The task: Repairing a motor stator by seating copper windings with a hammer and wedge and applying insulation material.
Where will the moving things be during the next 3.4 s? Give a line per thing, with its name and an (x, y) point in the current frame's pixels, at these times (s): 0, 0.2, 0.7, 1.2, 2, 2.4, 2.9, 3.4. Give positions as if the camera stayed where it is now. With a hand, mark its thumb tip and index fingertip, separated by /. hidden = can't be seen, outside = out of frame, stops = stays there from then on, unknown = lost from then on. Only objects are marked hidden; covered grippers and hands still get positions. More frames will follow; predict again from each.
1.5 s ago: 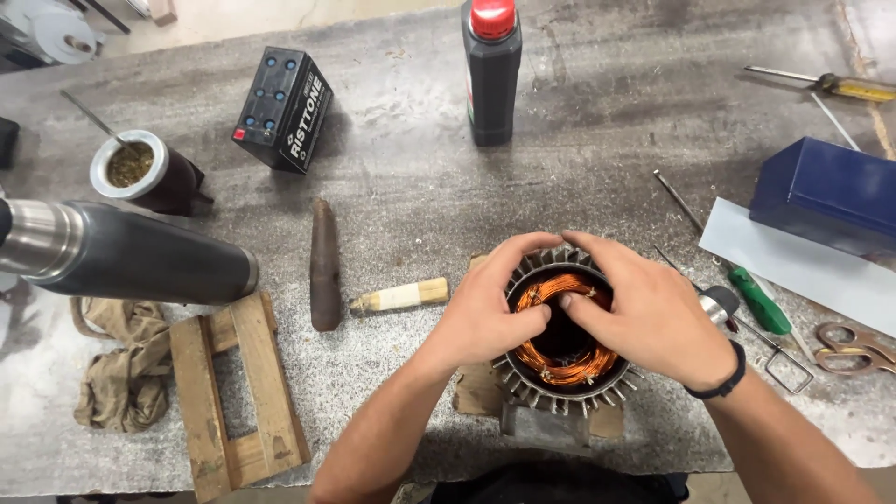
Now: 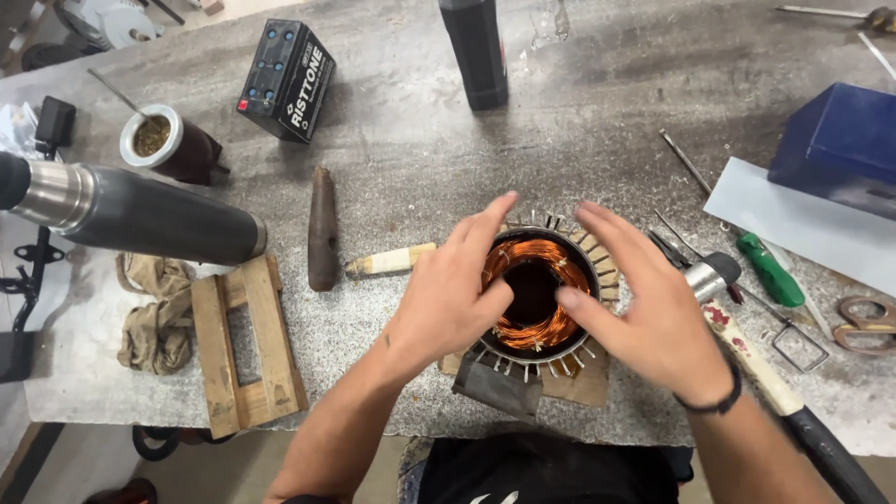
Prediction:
finned motor stator with copper windings: (532, 298) (523, 296) (521, 296) (527, 297) (522, 302) (512, 299) stops
left hand: (499, 277)/(511, 191) (490, 271)/(492, 181) (485, 274)/(491, 177) (499, 277)/(510, 207) (501, 273)/(550, 178) (497, 259)/(528, 160) (495, 260)/(498, 155) (502, 269)/(492, 185)
right hand: (558, 294)/(576, 210) (548, 274)/(543, 249) (558, 274)/(558, 252) (561, 273)/(569, 215) (537, 271)/(566, 207) (537, 263)/(537, 185) (522, 258)/(514, 161) (548, 268)/(546, 246)

